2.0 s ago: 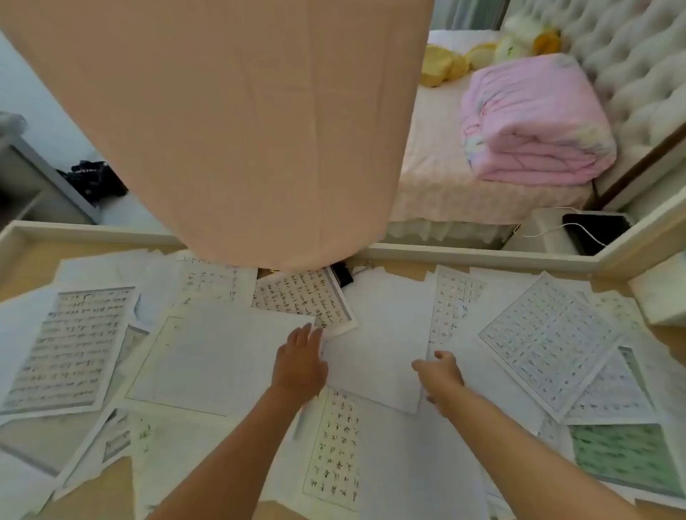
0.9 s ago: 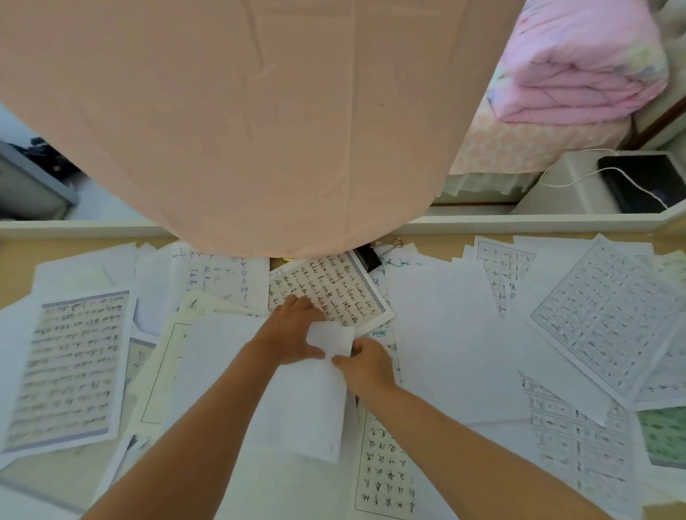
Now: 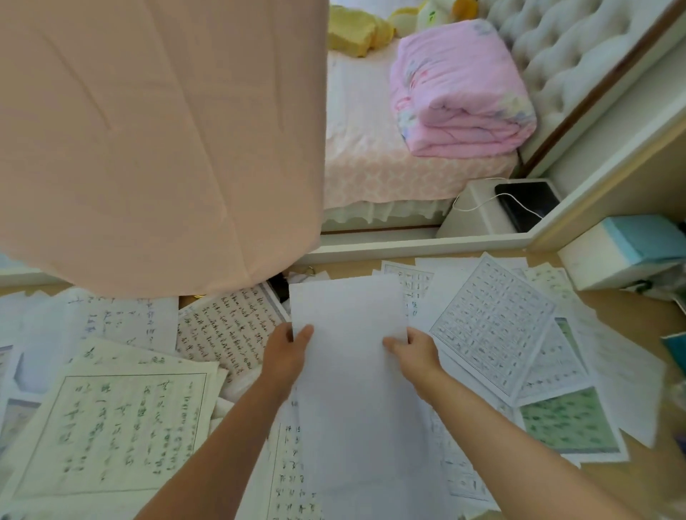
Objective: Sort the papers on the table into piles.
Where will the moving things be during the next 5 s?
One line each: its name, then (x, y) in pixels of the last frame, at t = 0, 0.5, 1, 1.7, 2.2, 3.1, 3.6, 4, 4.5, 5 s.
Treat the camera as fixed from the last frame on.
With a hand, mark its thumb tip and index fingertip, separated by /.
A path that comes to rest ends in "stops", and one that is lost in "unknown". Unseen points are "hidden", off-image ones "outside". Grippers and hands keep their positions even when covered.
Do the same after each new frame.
blank white sheet: (354, 381) (357, 367) (468, 350) (492, 335) (482, 347) (525, 347) (517, 350) (523, 403) (490, 422) (466, 409)
white grid practice sheet: (493, 325) (493, 325) hidden hidden hidden (446, 311) hidden hidden hidden hidden
large-grid practice sheet: (463, 456) (463, 456) (463, 456) (463, 456) (463, 456) (463, 456) (463, 456) (463, 456) outside (477, 515)
left hand: (310, 324)/(308, 329) (325, 358)/(298, 343) (365, 338)/(359, 321) (433, 307)/(414, 299) (428, 319)/(429, 322) (437, 317)/(425, 291) (444, 337)/(431, 315) (448, 387)/(429, 347) (446, 371)/(426, 363) (398, 379)/(389, 358)
right hand: (388, 340)/(387, 342) (385, 353)/(389, 341) (501, 359)/(506, 350) (519, 336)/(527, 334) (520, 341)/(530, 336) (549, 328)/(557, 319) (538, 333)/(534, 325) (551, 387)/(547, 377) (516, 397)/(513, 386) (501, 391)/(495, 383)

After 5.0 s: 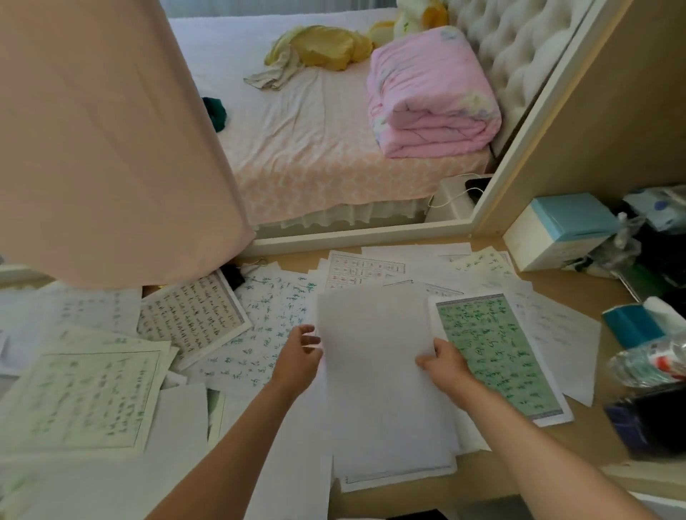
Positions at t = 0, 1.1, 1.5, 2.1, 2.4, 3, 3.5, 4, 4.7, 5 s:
large-grid practice sheet: (397, 476) (384, 473) (384, 473) (384, 473) (384, 473) (384, 473) (384, 473) (407, 456) (473, 457) (451, 462)
white sheet with green handwriting: (263, 327) (304, 358) (301, 416) (291, 423) (266, 395) (374, 366) (375, 372) (390, 351) (460, 361) (450, 368)
left hand: (320, 349)/(315, 331) (294, 447)/(303, 419) (235, 391)/(211, 369) (244, 390)/(244, 381) (205, 389)/(208, 373) (326, 350)/(325, 338) (349, 354)/(321, 333) (349, 322)/(330, 308) (437, 346)/(424, 338) (433, 342)/(421, 337)
right hand: (420, 360)/(415, 353) (315, 393)/(319, 387) (321, 415)/(339, 388) (300, 426)/(306, 377) (283, 391)/(324, 350) (402, 363)/(414, 348) (419, 366)/(428, 349) (434, 341)/(435, 326) (499, 360)/(507, 342) (496, 367)/(499, 358)

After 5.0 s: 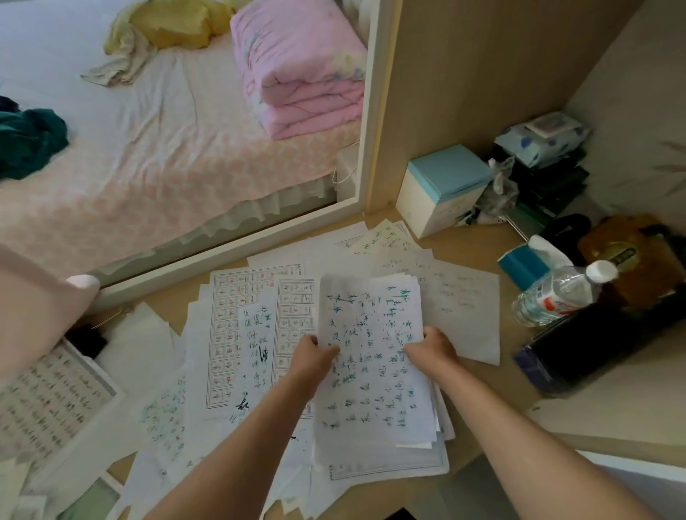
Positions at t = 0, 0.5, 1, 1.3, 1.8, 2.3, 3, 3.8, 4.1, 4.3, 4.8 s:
large-grid practice sheet: (386, 465) (326, 472) hidden hidden hidden hidden hidden hidden hidden hidden hidden
white sheet with green handwriting: (371, 361) (315, 360) (208, 373) (189, 405) (191, 396) (202, 385) (184, 390) (193, 373) (200, 373) (198, 375) (206, 372)
left hand: (339, 349)/(328, 345) (271, 351)/(269, 334) (122, 395)/(72, 374) (45, 413)/(48, 391) (26, 389)/(13, 381) (65, 392)/(53, 362) (113, 380)/(117, 362) (71, 423)/(54, 418) (55, 412)/(50, 409) (29, 417)/(40, 404) (48, 357)/(23, 368)
right hand: (408, 353)/(411, 341) (352, 352)/(366, 328) (251, 372)/(266, 326) (228, 392)/(237, 343) (235, 375)/(229, 350) (243, 362)/(245, 356) (211, 351)/(200, 339) (251, 376)/(249, 363) (260, 363)/(257, 353) (260, 354)/(254, 351) (244, 324)/(237, 314)

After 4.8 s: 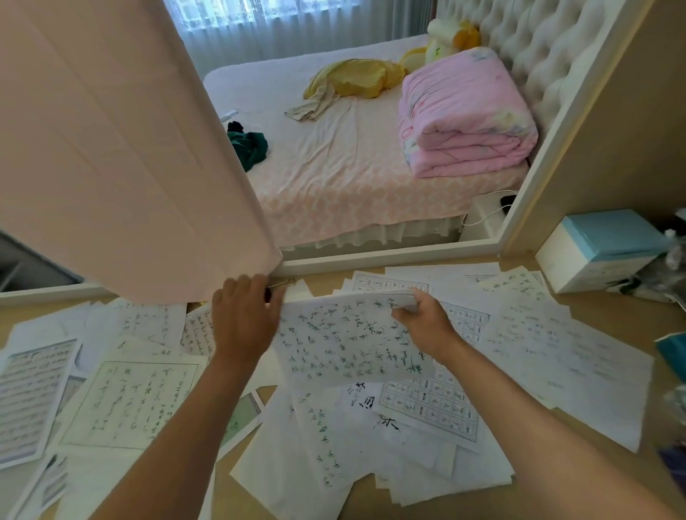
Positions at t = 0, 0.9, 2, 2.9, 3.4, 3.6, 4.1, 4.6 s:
white sheet with green handwriting: (352, 339) (286, 386) (217, 391) stops
small-grid practice sheet: (437, 381) (437, 381) (437, 381) (405, 347) (397, 368) (402, 347) (412, 305) hidden
cream sheet with faint handwriting: (573, 365) (573, 365) (573, 365) (556, 365) (459, 320) (391, 356) (388, 378) (476, 353)
sheet with bold black calligraphy: hidden (483, 384) (483, 384) (483, 384) (483, 384) (483, 384) (483, 384) (402, 355)
left hand: (280, 287)/(262, 290) (236, 363)/(238, 351) (340, 351)/(339, 332) (378, 342)/(371, 339) (367, 315)/(360, 310) (366, 320)/(366, 331) (359, 359)/(345, 336) (378, 343)/(362, 315)
right hand: (395, 310)/(390, 301) (319, 383)/(318, 361) (423, 375)/(433, 362) (474, 365)/(504, 335) (446, 352)/(426, 336) (428, 397)/(399, 388) (430, 350)/(455, 345) (479, 308)/(484, 305)

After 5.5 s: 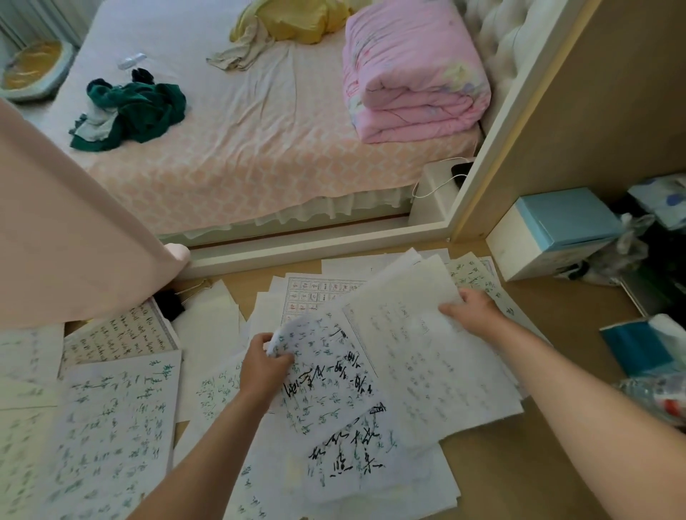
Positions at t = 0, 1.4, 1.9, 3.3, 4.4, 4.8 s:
cream sheet with faint handwriting: (429, 348) (339, 409) (348, 445) (401, 440) (384, 425) (357, 434)
sheet with black and green calligraphy: (354, 452) hidden hidden (329, 465) (322, 453) hidden
left hand: (292, 350)/(278, 337) (296, 395)/(292, 384) (302, 420)/(302, 411) (326, 386)/(295, 320) (334, 358)/(330, 353) (316, 378)/(314, 365)
right hand: (441, 305)/(441, 301) (419, 349)/(436, 334) (400, 392)/(397, 379) (425, 376)/(423, 365) (428, 369)/(427, 363) (394, 362)/(424, 338)

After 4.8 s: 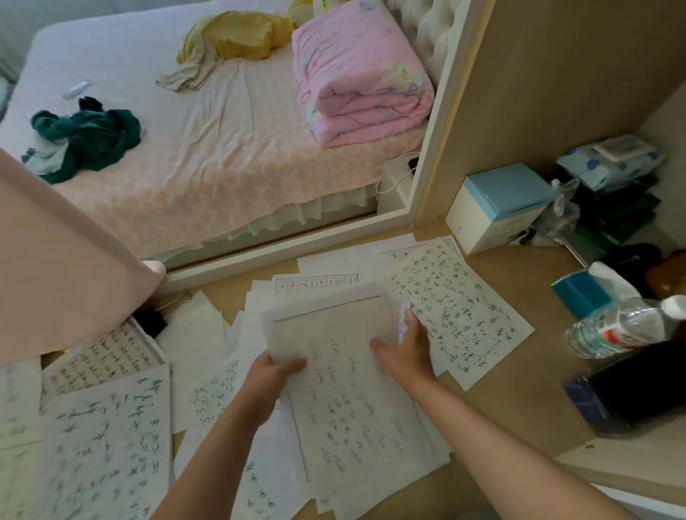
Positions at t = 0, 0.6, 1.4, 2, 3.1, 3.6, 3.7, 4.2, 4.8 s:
cream sheet with faint handwriting: (348, 402) (353, 357) (369, 348) (329, 362) (270, 395) (321, 376) (321, 375) (327, 353) (334, 365)
red-character grid sheet: (314, 284) (281, 338) hidden hidden hidden hidden hidden hidden hidden
blank white sheet: (257, 311) (265, 331) (276, 356) (248, 369) hidden hidden hidden hidden hidden
white sheet with dark blue handwriting: hidden hidden hidden (392, 310) (364, 359) (380, 378) (382, 384) hidden hidden
left hand: (306, 364)/(302, 354) (276, 348)/(262, 334) (268, 354)/(240, 334) (236, 356)/(238, 361) (227, 411)/(221, 392) (279, 358)/(270, 349) (285, 356)/(273, 349) (297, 333)/(287, 324) (295, 351)/(261, 326)
right hand: (376, 339)/(401, 313) (385, 332)/(384, 323) (398, 321)/(395, 311) (359, 332)/(358, 321) (383, 359)/(414, 340) (373, 331)/(387, 333) (364, 336)/(378, 334) (365, 326)/(360, 305) (420, 334)/(417, 299)

